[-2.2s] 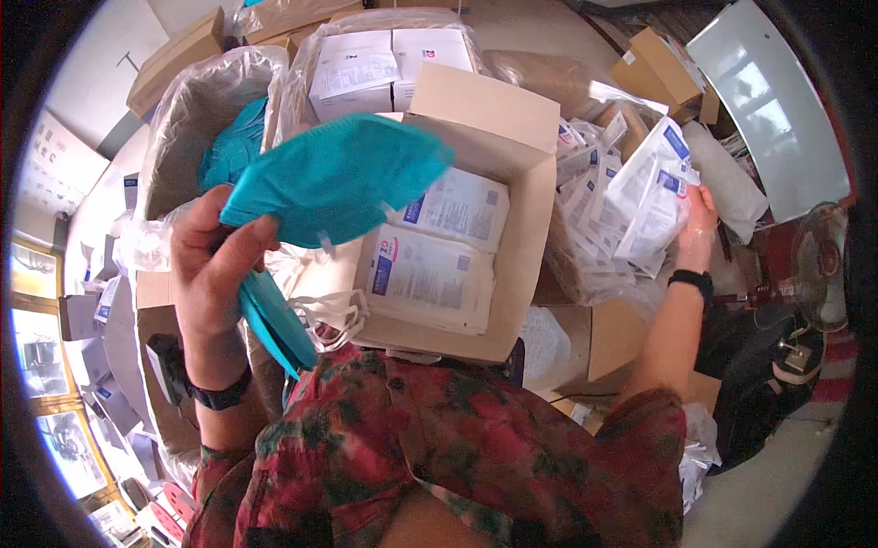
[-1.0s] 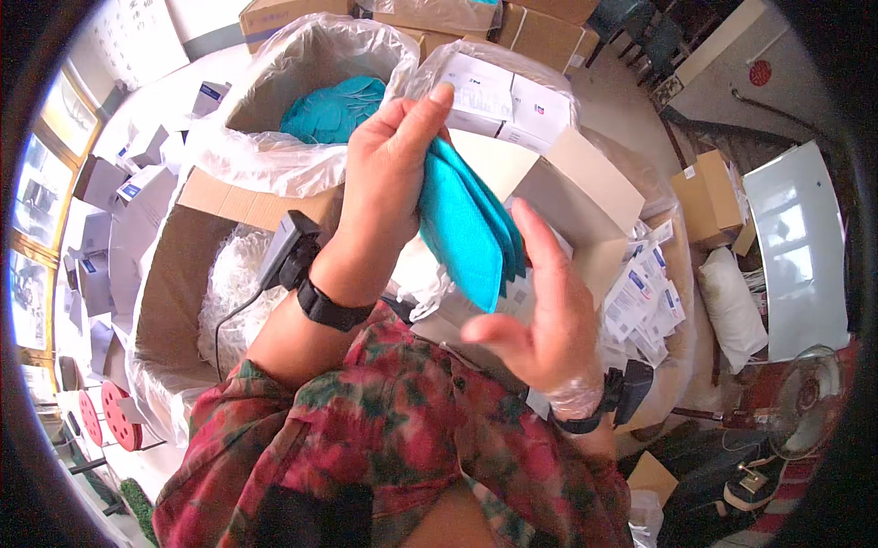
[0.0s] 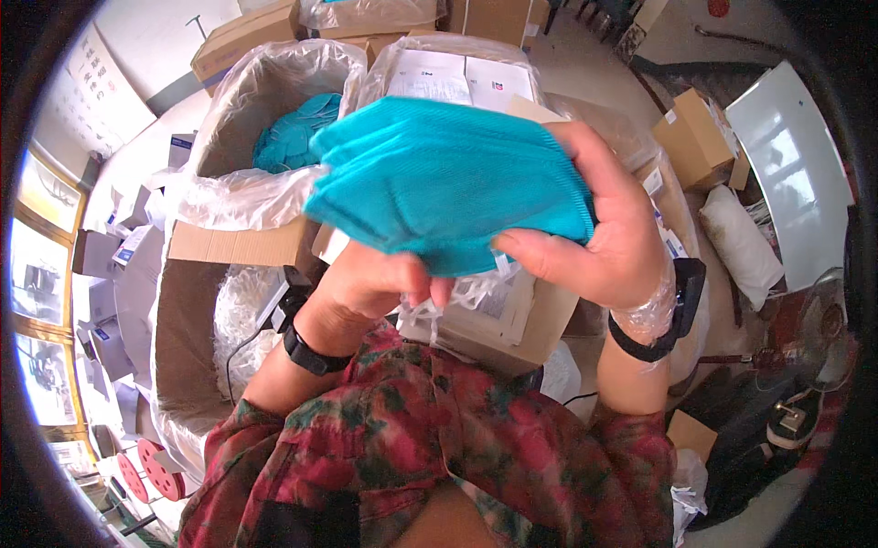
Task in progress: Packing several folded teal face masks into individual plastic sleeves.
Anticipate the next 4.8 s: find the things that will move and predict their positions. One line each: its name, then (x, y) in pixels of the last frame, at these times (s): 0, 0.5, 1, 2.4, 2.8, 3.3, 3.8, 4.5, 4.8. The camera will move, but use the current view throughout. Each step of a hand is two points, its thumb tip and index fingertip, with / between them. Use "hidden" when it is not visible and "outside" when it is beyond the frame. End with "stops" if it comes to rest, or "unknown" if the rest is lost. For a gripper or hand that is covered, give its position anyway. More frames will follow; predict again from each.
stack of folded teal face masks: (450, 185) (412, 143) (277, 114) (450, 383) (450, 378) (442, 385) (377, 371) (410, 387) (420, 398)
left hand: (406, 265)/(457, 210) (420, 206)/(424, 214) (260, 154)/(353, 99) (397, 350)/(417, 320) (393, 353)/(412, 324) (392, 367)/(423, 317) (330, 350)/(342, 307) (368, 344)/(407, 324) (377, 352)/(416, 337)
right hand: (514, 241)/(519, 137) (452, 276)/(443, 219) (456, 287)/(441, 283) (461, 312)/(447, 290) (459, 312)/(459, 300) (487, 341)/(487, 329) (569, 392)/(582, 389) (486, 269)/(478, 261) (439, 315)/(414, 294)

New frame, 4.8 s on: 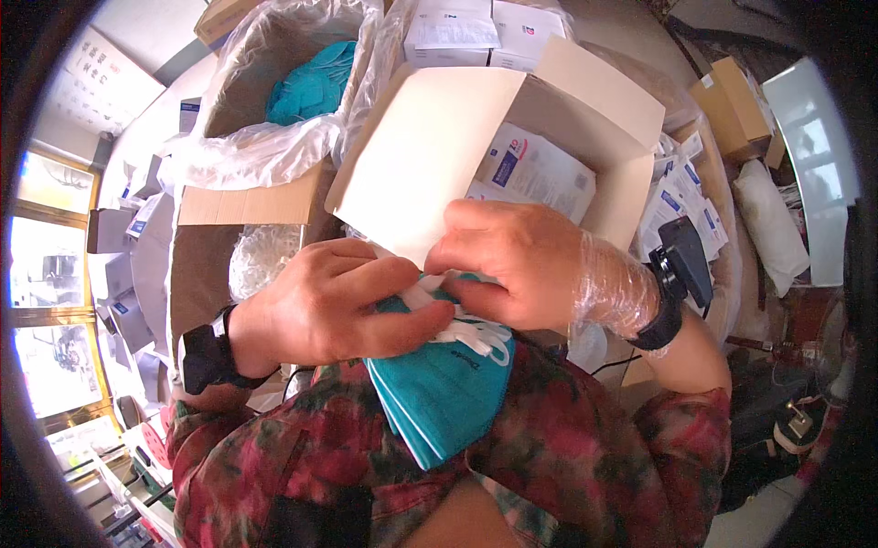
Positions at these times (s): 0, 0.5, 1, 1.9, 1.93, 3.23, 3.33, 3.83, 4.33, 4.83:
stack of folded teal face masks: (439, 381) (443, 382) (440, 362) (225, 128) (232, 119) (222, 53) (287, 68) (419, 331) (230, 110) (307, 36)
left hand: (392, 326)/(437, 312) (396, 325)/(436, 308) (382, 317)/(417, 276) (222, 159)/(223, 132) (222, 156)/(233, 127) (218, 80)/(266, 72) (225, 102)/(267, 91) (367, 305)/(382, 254) (234, 136)/(240, 122) (256, 77)/(348, 61)
right hand: (465, 284)/(436, 259) (452, 288)/(434, 270) (490, 296)/(501, 282) (662, 268)/(651, 302) (652, 262)/(639, 298) (474, 275)/(460, 305) (498, 272)/(490, 303) (579, 356)/(593, 352) (665, 275)/(657, 308) (512, 154)/(478, 197)

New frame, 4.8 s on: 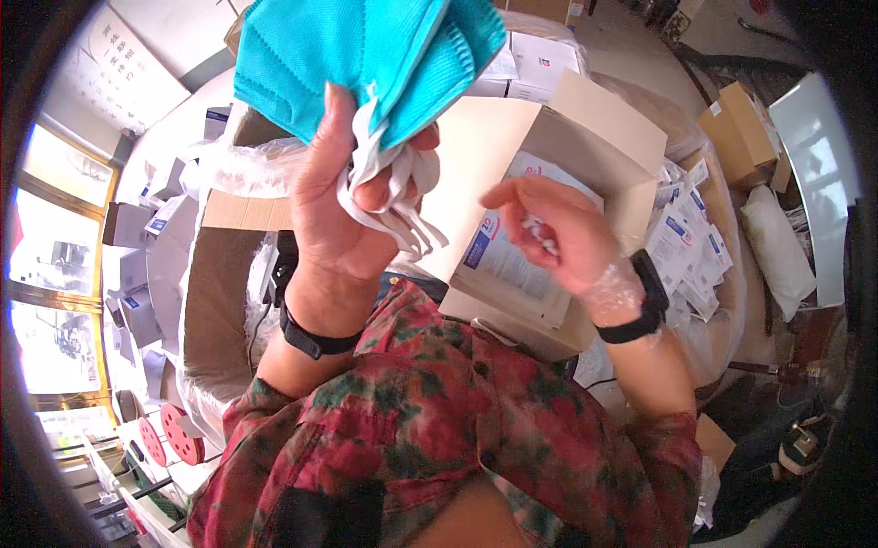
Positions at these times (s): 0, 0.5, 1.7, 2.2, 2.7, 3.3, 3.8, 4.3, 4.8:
stack of folded teal face masks: (364, 62) (420, 77) (408, 54) (323, 50) (457, 358) (368, 261) (272, 172) (363, 198) (487, 288)
left hand: (315, 91)/(397, 87) (395, 100)/(445, 120) (375, 59)/(443, 52) (304, 62)/(358, 48) (425, 316)/(460, 246) (346, 247)/(333, 208) (313, 185)/(303, 167) (385, 264)/(389, 239) (462, 266)/(456, 218)
right hand: (528, 176)/(497, 213) (467, 214)/(454, 237) (471, 266)/(465, 234) (491, 268)/(480, 296) (544, 286)/(544, 292) (604, 373)/(604, 396) (636, 343)/(626, 349) (621, 363)/(613, 360) (563, 298)/(581, 223)

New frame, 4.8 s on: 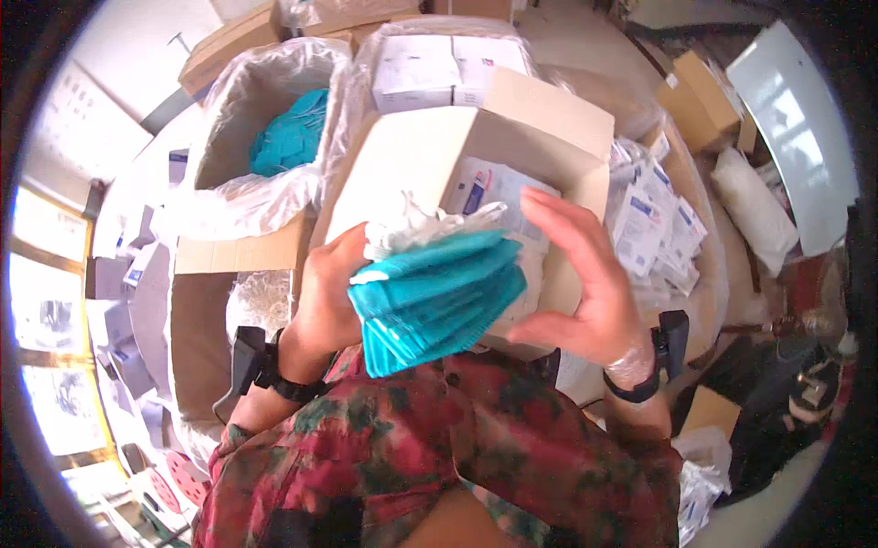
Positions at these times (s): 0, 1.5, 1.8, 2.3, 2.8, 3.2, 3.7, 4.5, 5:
stack of folded teal face masks: (436, 301) (440, 204) (426, 208) (423, 356) (404, 400) (341, 258) (378, 217) (320, 301) (402, 220)
bunch of white elastic straps: hidden (454, 270) (441, 260) (444, 340) (515, 448) (571, 273) (460, 319) (597, 369) (425, 290)
left hand: (408, 284)/(396, 237) (394, 244)/(422, 204) (379, 243)/(394, 203) (426, 376)/(433, 334) (358, 449)/(355, 434) (313, 316)/(295, 288) (354, 274)/(347, 247) (288, 364)/(279, 339) (371, 278)/(360, 250)
right hand: (510, 302)/(517, 223) (501, 181)/(471, 181) (468, 277)/(445, 260) (456, 372)/(457, 350) (557, 458)/(592, 437) (579, 278)/(569, 277) (460, 338)/(440, 323) (599, 384)/(604, 369) (424, 295)/(405, 282)

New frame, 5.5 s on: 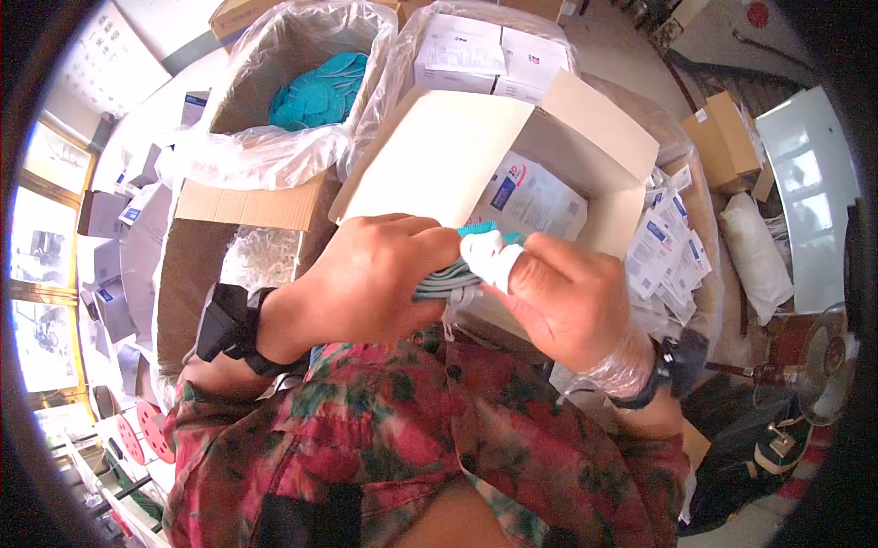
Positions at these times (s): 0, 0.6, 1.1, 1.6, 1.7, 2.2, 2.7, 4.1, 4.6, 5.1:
stack of folded teal face masks: (453, 267) (403, 376) (401, 194) (445, 177) (453, 217) (454, 380) (390, 171) (484, 204) (455, 293) (425, 382)
bunch of white elastic straps: (491, 260) (562, 432) (558, 252) (474, 331) (512, 311) (522, 412) (583, 291) (481, 301) (489, 372) (567, 496)
left hand: (432, 308)/(431, 264) (346, 420)/(337, 408) (350, 251)/(342, 218) (399, 230)/(404, 196) (410, 260)/(418, 223) (407, 418)/(420, 395) (367, 216)/(344, 179) (441, 231)/(472, 202) (451, 365)/(482, 325) (364, 414)/(364, 399)
right hand: (500, 297)/(494, 274) (552, 463)/(583, 444) (551, 265)/(545, 245) (480, 327)/(444, 309) (508, 337)/(474, 303) (523, 429)/(546, 415) (614, 281)/(602, 273) (556, 276)/(482, 265) (489, 412)/(480, 379) (561, 523)/(553, 505)

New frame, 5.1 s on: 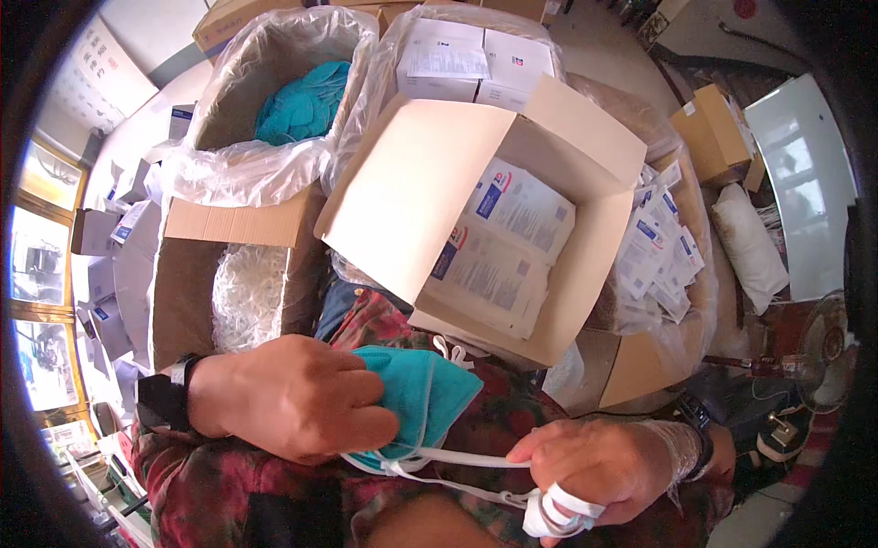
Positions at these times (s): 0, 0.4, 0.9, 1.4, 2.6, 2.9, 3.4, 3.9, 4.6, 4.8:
stack of folded teal face masks: (412, 400) (277, 252) (453, 207) (430, 281) (265, 265) (281, 116) (296, 108) stops
bunch of white elastic straps: (556, 507) (663, 382) (496, 277) (543, 332) (698, 373) (614, 329) (519, 246) (370, 261) (194, 303) hidden
left hand: (354, 434)/(353, 420) (270, 306)/(255, 282) (394, 248)/(398, 234) (401, 314)/(423, 274) (256, 293)/(247, 276) (273, 120)/(266, 97) (404, 193)/(393, 145) (355, 268)/(365, 222) (170, 287)/(151, 275) (204, 247)/(194, 232)
right hand: (551, 533)/(542, 516) (639, 411)/(623, 372) (511, 255)/(484, 221) (528, 380)/(515, 336) (695, 389)/(678, 350) (621, 323)/(609, 294) (519, 221)/(514, 208) (420, 324)/(398, 278) (484, 226)/(481, 210) (489, 241)/(488, 217)

